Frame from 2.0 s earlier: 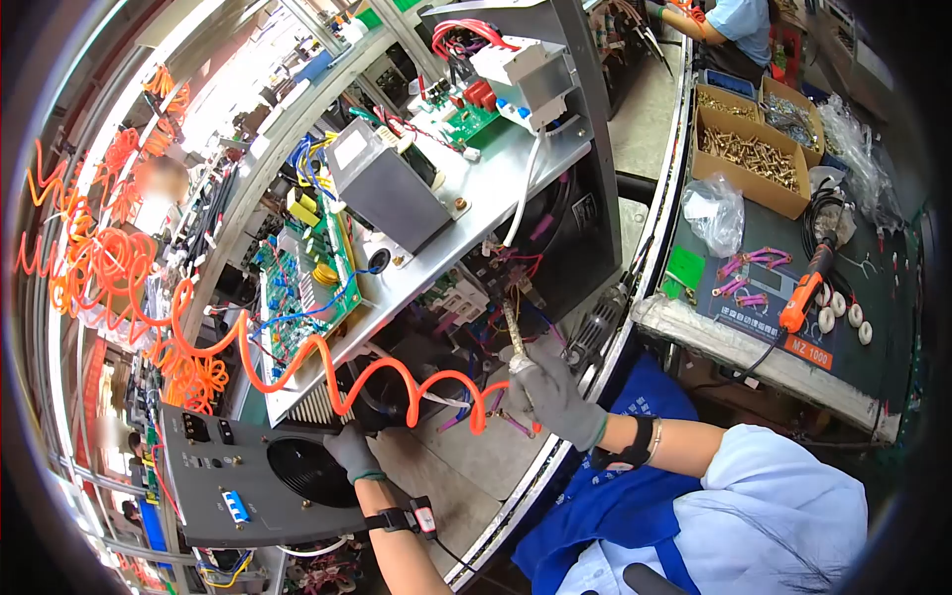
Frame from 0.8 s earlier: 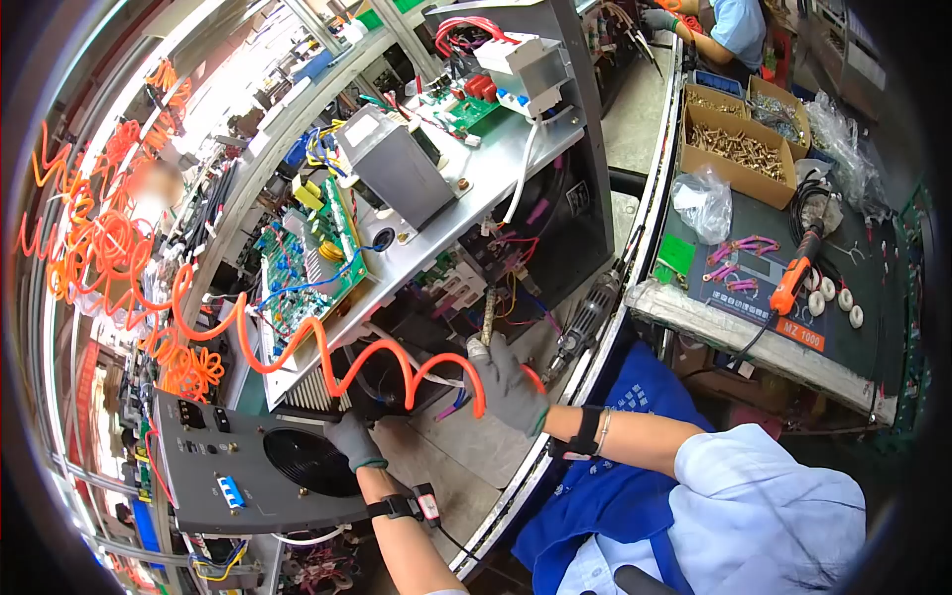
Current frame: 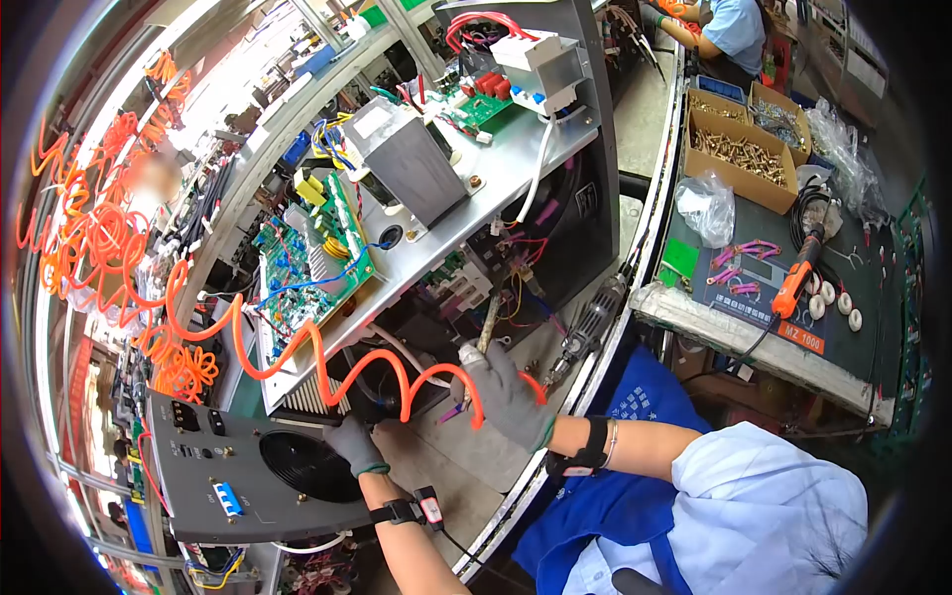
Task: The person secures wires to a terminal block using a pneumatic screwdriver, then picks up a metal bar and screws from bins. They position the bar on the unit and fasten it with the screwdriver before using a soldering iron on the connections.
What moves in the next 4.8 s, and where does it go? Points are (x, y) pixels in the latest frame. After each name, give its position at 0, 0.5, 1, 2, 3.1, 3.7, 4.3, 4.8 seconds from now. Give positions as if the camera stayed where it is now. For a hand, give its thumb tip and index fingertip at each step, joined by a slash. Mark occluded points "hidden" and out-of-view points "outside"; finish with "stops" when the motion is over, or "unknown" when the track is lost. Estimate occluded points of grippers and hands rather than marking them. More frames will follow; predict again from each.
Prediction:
long screwdriver with taped shaft: (482, 344) (524, 314) (558, 340) (520, 319) (479, 323) (538, 301) (493, 330) (543, 296)
right hand: (469, 360)/(466, 366) (522, 325)/(527, 360) (535, 362)/(535, 354) (516, 331)/(506, 351) (461, 326)/(463, 340) (541, 352)/(540, 344) (475, 338)/(490, 347) (541, 323)/(560, 329)

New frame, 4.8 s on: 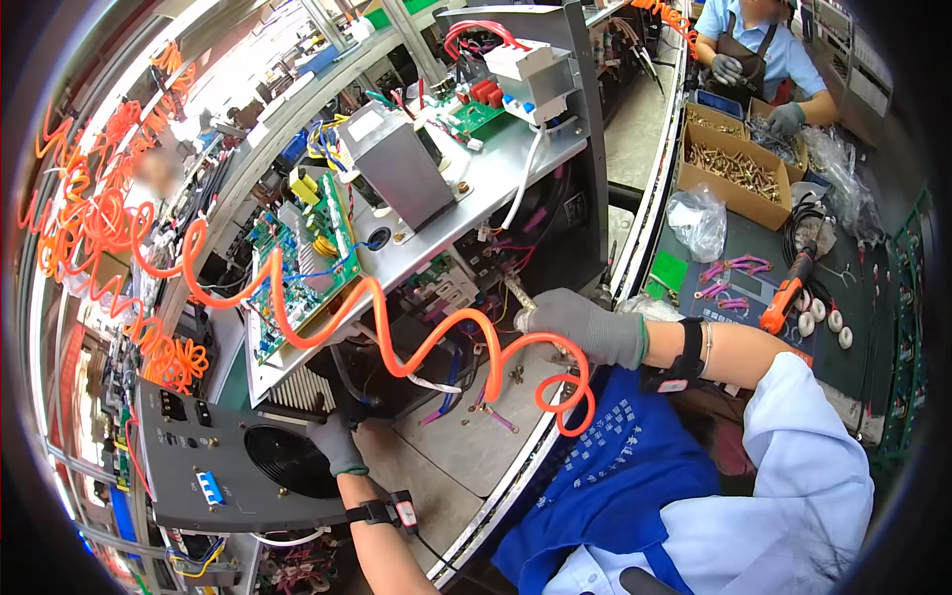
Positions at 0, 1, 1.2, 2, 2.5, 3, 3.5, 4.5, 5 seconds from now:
long screwdriver with taped shaft: (527, 303) (509, 319) (536, 310) (549, 283) (537, 302) (540, 307) (550, 388) (573, 373) (609, 346)
left hand: (336, 408)/(322, 393) (337, 409)/(328, 395) (337, 408)/(333, 402) (335, 407)/(329, 402) (388, 459)/(385, 449) (502, 368)/(504, 357) (481, 369)/(500, 356) (436, 503)/(427, 482) (482, 351)/(516, 328)
right hand: (523, 329)/(543, 336) (500, 333)/(511, 350) (528, 330)/(539, 322) (537, 289)/(551, 277) (529, 312)/(545, 316) (534, 316)/(548, 320) (550, 402)/(557, 397) (583, 390)/(569, 388) (618, 358)/(605, 355)

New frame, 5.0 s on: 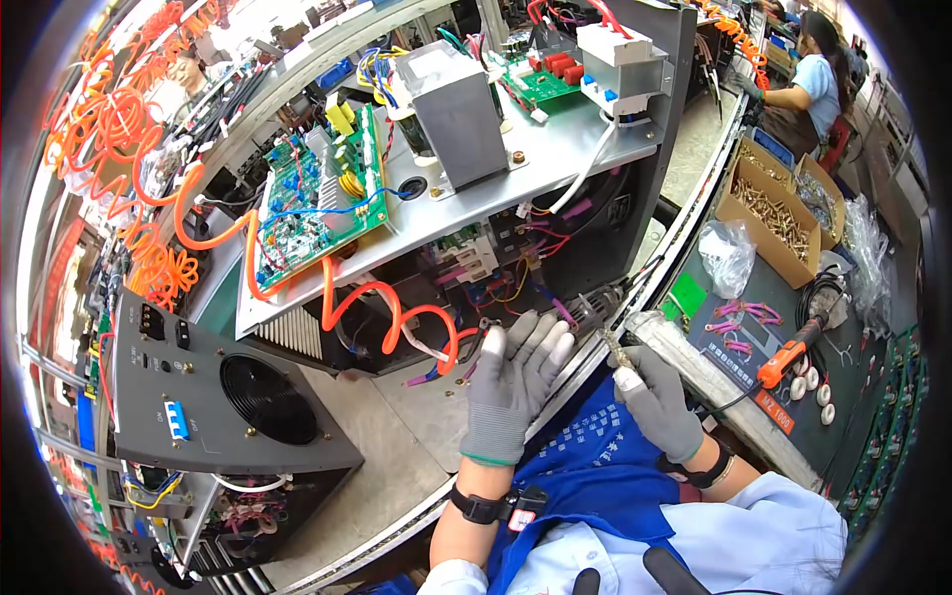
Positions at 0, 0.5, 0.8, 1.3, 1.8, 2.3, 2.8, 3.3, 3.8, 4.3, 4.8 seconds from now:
long screwdriver with taped shaft: (622, 358) (562, 421) (534, 440) (513, 441) (500, 462) (511, 463) (463, 515) (435, 508) (449, 509) (461, 513) (472, 505)
left hand: (493, 332)/(533, 315) (464, 471)/(466, 448) (337, 548)/(352, 525) outside/(337, 582) (340, 584)/(342, 569) (347, 562)/(348, 548) (374, 540)/(385, 526) (382, 545)/(392, 530) (394, 540)/(397, 526) (429, 515)/(419, 503) (427, 511)/(421, 503)
right hand: (628, 374)/(614, 367) (572, 431)/(563, 426) (540, 451)/(530, 428) (529, 453)/(517, 446) (513, 490)/(506, 489) (529, 487)/(520, 484) (472, 527)/(448, 506) (448, 516)/(436, 502) (460, 517)/(442, 503) (474, 520)/(448, 503) (484, 514)/(460, 495)

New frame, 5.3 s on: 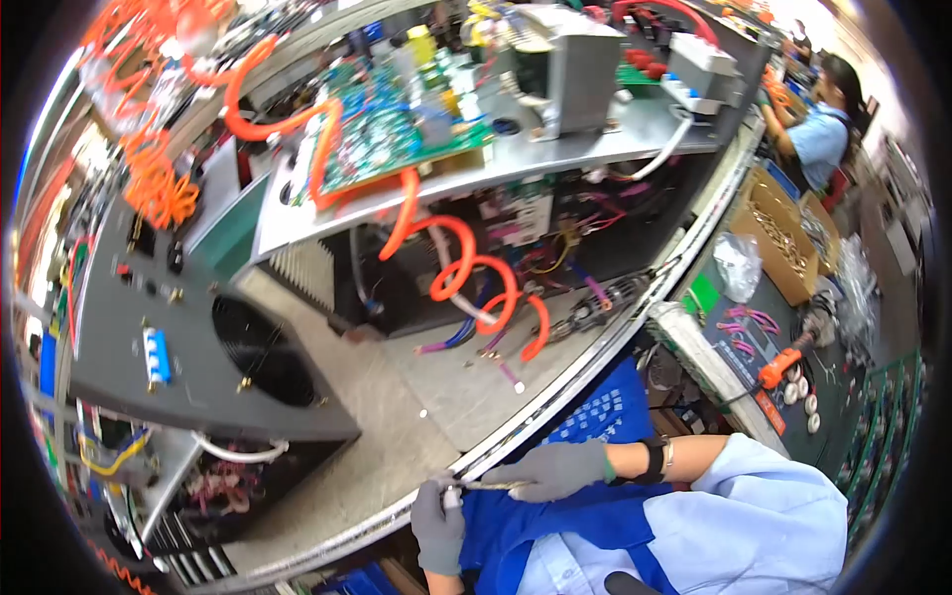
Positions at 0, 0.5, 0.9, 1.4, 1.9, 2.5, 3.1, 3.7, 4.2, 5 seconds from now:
long screwdriver with taped shaft: (503, 485) (585, 395) (670, 325) (666, 300) (675, 304) (689, 300) (696, 293) (692, 289) (686, 294) (682, 292)
left hand: (447, 494)/(448, 488) (438, 477)/(440, 467) (591, 232)/(584, 222) (593, 221)/(582, 209) (589, 217)/(579, 211) (590, 218)/(583, 210) (585, 218)/(580, 211) (578, 214)/(566, 215) (575, 214)/(562, 214) (579, 209)/(563, 207)
right hand: (520, 497)/(486, 478) (596, 414)/(570, 379) (684, 353)/(666, 312) (686, 329)/(664, 287) (689, 329)/(674, 296) (705, 328)/(691, 296) (711, 316)/(693, 285) (711, 315)/(694, 283) (703, 315)/(684, 286) (700, 316)/(683, 285)

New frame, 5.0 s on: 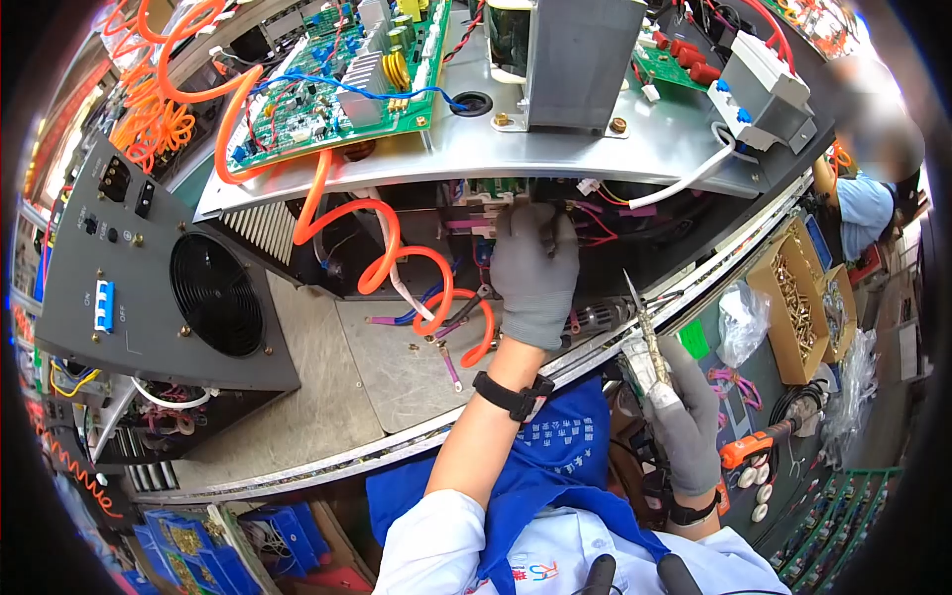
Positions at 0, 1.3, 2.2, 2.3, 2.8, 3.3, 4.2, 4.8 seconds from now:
long screwdriver with taped shaft: (654, 354) (603, 305) (589, 310) (585, 307) (595, 307) stops
right hand: (664, 392)/(660, 345) (613, 340)/(612, 291) (590, 339)/(598, 289) (589, 333)/(600, 282) (599, 339)/(600, 291) (607, 333)/(603, 286) (603, 329)/(604, 281) (599, 338)/(603, 287)

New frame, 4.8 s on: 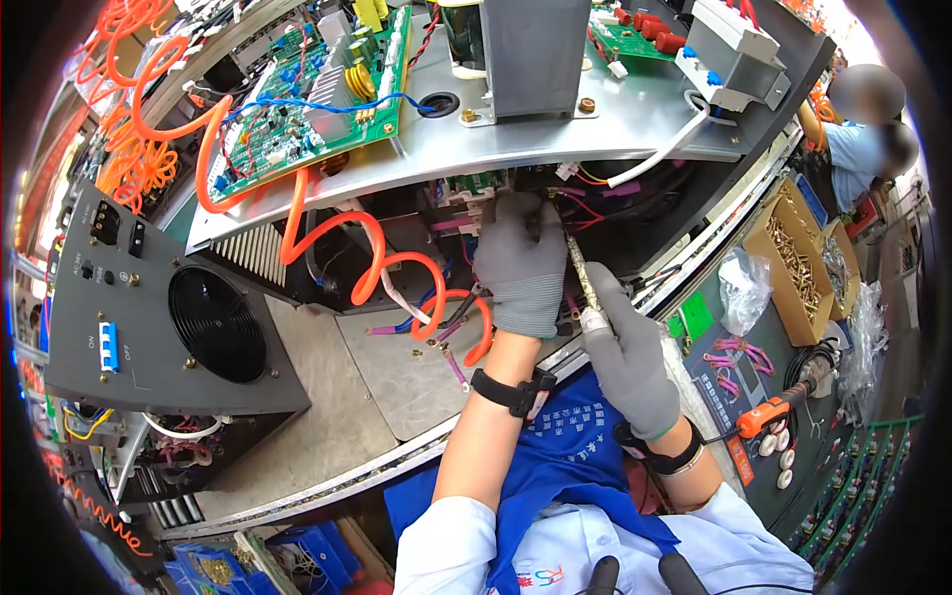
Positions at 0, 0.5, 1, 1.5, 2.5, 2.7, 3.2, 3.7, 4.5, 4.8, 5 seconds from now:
long screwdriver with taped shaft: (588, 289) (586, 286) (605, 287) (633, 260) (630, 280) (628, 279) (637, 275) (641, 268) (649, 228) (636, 236) (630, 248)
left hand: (547, 206)/(536, 204) (543, 206)/(532, 203) (547, 209)/(539, 201) (547, 210)/(538, 201) (548, 209)/(530, 206) (547, 212)/(530, 206) (546, 261)/(528, 251) (560, 269)/(531, 259) (564, 215)/(516, 214) (555, 216)/(519, 217) (549, 214)/(521, 219)
right hand: (597, 321)/(595, 270) (596, 315)/(594, 263) (616, 317)/(614, 266) (654, 286)/(622, 252) (652, 309)/(630, 271) (649, 307)/(626, 270) (657, 302)/(635, 261) (658, 285)/(640, 247) (668, 240)/(635, 218) (654, 252)/(626, 233) (652, 263)/(619, 237)

